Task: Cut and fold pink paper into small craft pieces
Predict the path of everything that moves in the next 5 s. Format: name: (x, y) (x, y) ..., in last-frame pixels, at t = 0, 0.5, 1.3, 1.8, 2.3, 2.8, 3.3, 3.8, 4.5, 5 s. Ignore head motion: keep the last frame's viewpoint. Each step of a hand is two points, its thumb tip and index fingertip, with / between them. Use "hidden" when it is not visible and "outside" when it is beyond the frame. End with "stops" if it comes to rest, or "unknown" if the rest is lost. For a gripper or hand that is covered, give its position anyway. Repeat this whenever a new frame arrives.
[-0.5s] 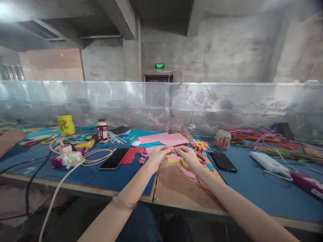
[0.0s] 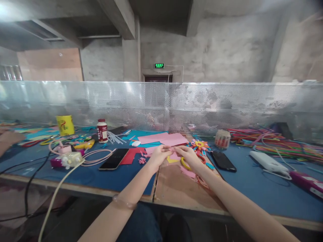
small folded pink paper piece: (172, 149) (172, 149) (172, 151) (171, 150) (170, 148) (140, 150) (138, 151) (142, 151) (141, 149) (142, 152)
left hand: (174, 152)/(172, 149) (175, 152)/(170, 148) (177, 155)/(176, 157) (175, 153)/(175, 154) (169, 149)/(169, 151) (137, 150)/(137, 151) (132, 154)/(139, 151) (132, 156)/(142, 150) (135, 153)/(144, 154) (136, 154)/(141, 158)

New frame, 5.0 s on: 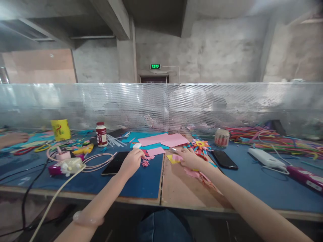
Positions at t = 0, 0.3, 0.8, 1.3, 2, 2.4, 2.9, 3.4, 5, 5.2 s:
pink paper square: (176, 158) (175, 159) (171, 155) (180, 147) (180, 149) (180, 150) (178, 149) (179, 150) (180, 153) (181, 153)
left hand: (139, 156)/(145, 160) (139, 158)/(145, 161) (164, 156)/(169, 154) (177, 145)/(177, 147) unknown

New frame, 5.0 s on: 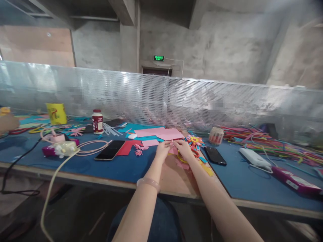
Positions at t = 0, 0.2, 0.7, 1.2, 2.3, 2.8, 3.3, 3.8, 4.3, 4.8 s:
pink paper square: (173, 147) (174, 147) (175, 145) (176, 147) (171, 148) (170, 148) (165, 148) (167, 150) (168, 152) (169, 149)
left hand: (175, 144)/(173, 142) (176, 146)/(174, 143) (178, 146)/(177, 143) (176, 147)/(176, 147) (171, 143)/(170, 145) (170, 142)/(170, 144) (169, 143)/(167, 145) (166, 146)/(165, 147) (168, 150)/(167, 145) (170, 149)/(168, 148)

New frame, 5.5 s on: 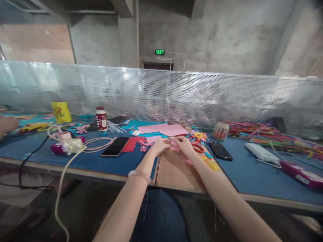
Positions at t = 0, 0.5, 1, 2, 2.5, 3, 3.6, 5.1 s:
right hand: (173, 138)/(172, 140) (173, 139)/(172, 139) (174, 138)/(173, 140) (175, 138)/(174, 140) (174, 138)/(174, 139) (173, 139)/(172, 140) (172, 142)/(173, 146) (173, 140)/(172, 141)

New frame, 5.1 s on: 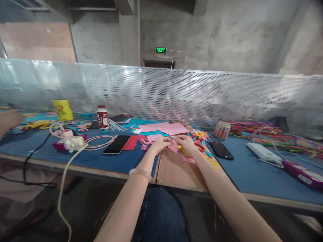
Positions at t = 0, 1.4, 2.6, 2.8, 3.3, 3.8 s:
pink paper square: (173, 146) (172, 141) (173, 142) (174, 142) (173, 140) (172, 139)
right hand: (174, 139)/(173, 139) (171, 142)/(174, 145) (175, 138)/(175, 140) (175, 137)/(174, 139) (184, 144)/(189, 143) (184, 147)/(191, 148)

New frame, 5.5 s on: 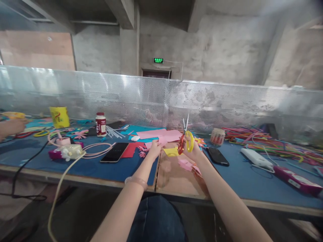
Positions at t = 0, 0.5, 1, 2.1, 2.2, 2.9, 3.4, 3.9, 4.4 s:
scissors with yellow and red handles: (185, 135) hidden hidden (175, 139) (175, 139) (176, 139) stops
pink paper square: (163, 141) (165, 120) (174, 119) (174, 122) (174, 122) (175, 122) (177, 121) stops
left hand: (164, 143)/(162, 141) (162, 121)/(163, 125) (171, 119)/(170, 125) (172, 122)/(172, 127) (172, 122)/(172, 127) (173, 122)/(172, 127) (174, 121)/(174, 127) stops

